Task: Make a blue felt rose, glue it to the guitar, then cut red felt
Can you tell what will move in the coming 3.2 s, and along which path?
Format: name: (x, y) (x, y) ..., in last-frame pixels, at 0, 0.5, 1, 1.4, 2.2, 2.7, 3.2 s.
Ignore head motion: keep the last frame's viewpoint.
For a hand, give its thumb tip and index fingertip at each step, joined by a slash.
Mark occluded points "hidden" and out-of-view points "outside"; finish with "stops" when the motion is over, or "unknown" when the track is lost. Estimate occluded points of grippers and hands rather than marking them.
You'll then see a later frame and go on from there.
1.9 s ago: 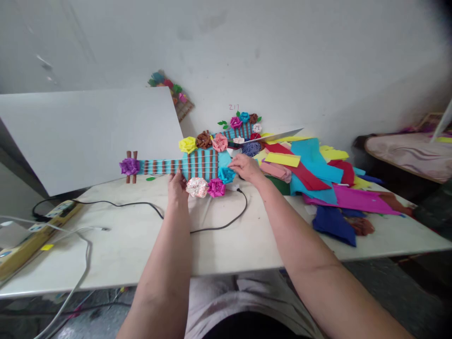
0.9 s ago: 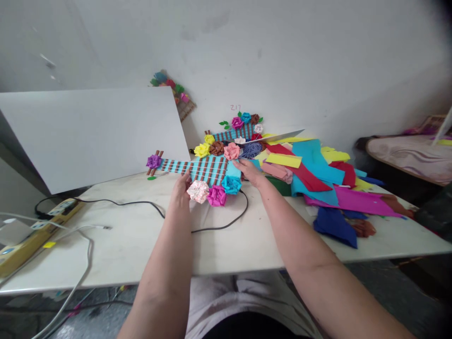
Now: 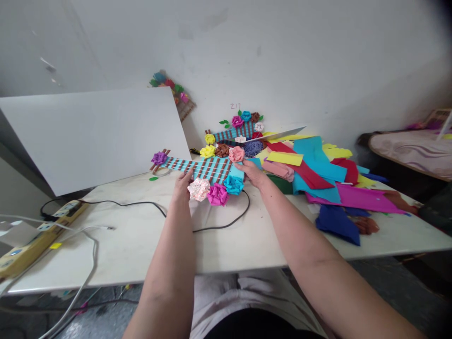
blue craft guitar with roses: (206, 169) (205, 167) (212, 160) (217, 153) (208, 151) (206, 152) (192, 150)

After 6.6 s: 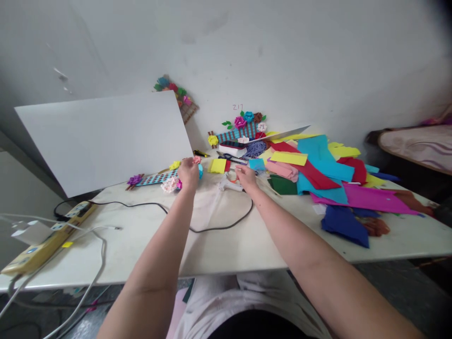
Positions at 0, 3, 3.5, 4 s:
red felt piece: (228, 166) (226, 166) (225, 156) (224, 147)
left hand: (194, 166)/(193, 159) (216, 171)/(219, 174) stops
right hand: (236, 170)/(234, 167) (228, 166)/(226, 166) unknown

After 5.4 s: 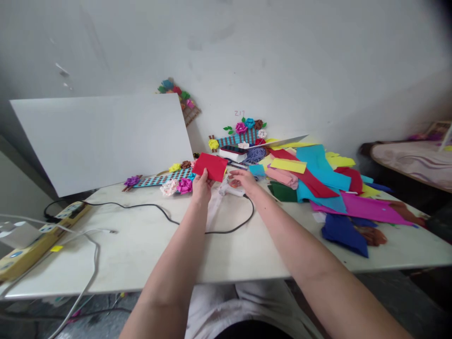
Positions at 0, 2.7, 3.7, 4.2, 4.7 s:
red felt piece: (210, 167) (199, 162) (208, 164) stops
left hand: (206, 167)/(206, 166) (193, 163)/(192, 159) (203, 163)/(201, 160) (205, 164)/(203, 160) (208, 163)/(208, 160)

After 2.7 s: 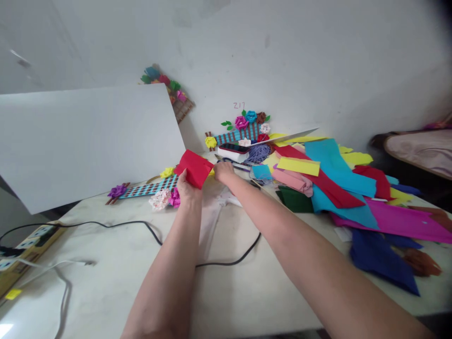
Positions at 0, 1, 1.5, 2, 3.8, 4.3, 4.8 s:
red felt piece: (194, 169) (204, 170) (206, 170) (208, 171) (208, 168) (215, 168) (234, 184)
white hot glue gun: (227, 198) (227, 198) (227, 198) (227, 198) (213, 203) (218, 214) (209, 200)
thin wooden stick: hidden (242, 179) hidden hidden (290, 192) stops
left hand: (187, 170)/(186, 165) (198, 170)/(196, 166) (201, 170)/(199, 165) (204, 170)/(205, 165) (199, 169)/(199, 163) (207, 170)/(205, 164) (228, 183)/(230, 178)

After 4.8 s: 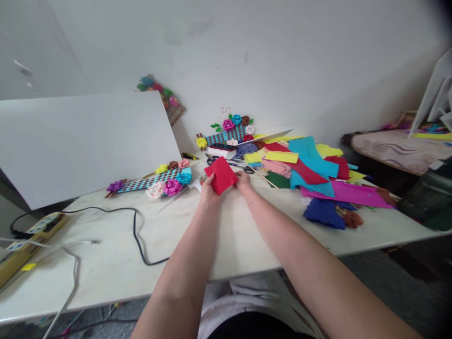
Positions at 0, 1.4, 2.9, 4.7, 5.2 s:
red felt piece: (221, 175) (226, 180) (223, 177) (227, 174) (232, 174)
left hand: (215, 173)/(217, 170) (219, 172)/(220, 173) (209, 172)/(215, 167) (205, 173)/(209, 172) (220, 167)/(224, 170)
right hand: (233, 177)/(231, 175) (226, 179)/(227, 176) (235, 178)/(238, 165) (246, 168)/(242, 168) (236, 170)/(240, 166)

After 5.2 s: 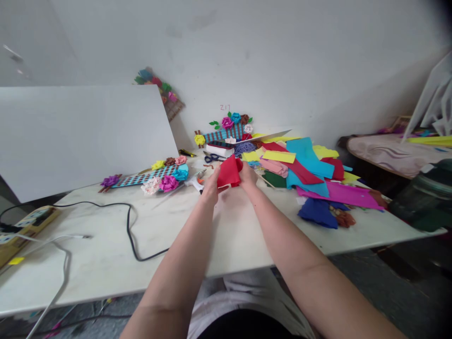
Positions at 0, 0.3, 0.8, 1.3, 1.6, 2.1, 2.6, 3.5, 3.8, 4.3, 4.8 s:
red felt piece: (229, 172) (227, 174) (226, 174) (226, 175) (226, 175) (221, 179) (220, 179) (224, 168) (226, 169) (224, 173) (218, 176)
left hand: (218, 165)/(221, 168) (216, 166)/(206, 165) (227, 173)/(227, 174) (218, 175)/(219, 174) (221, 168)/(224, 169) (221, 170)/(221, 171) (219, 169)/(218, 169) (211, 176)/(207, 169) (218, 167)/(216, 168) (218, 174)/(216, 172) (219, 174)/(218, 171)
right hand: (233, 168)/(238, 165) (230, 169)/(241, 157) (227, 171)/(238, 153) (234, 164)/(232, 164) (233, 164)/(231, 165) (225, 170)/(230, 164) (222, 172)/(220, 174) (248, 160)/(247, 164) (244, 162)/(242, 164) (234, 164)/(233, 168) (225, 171)/(225, 167)

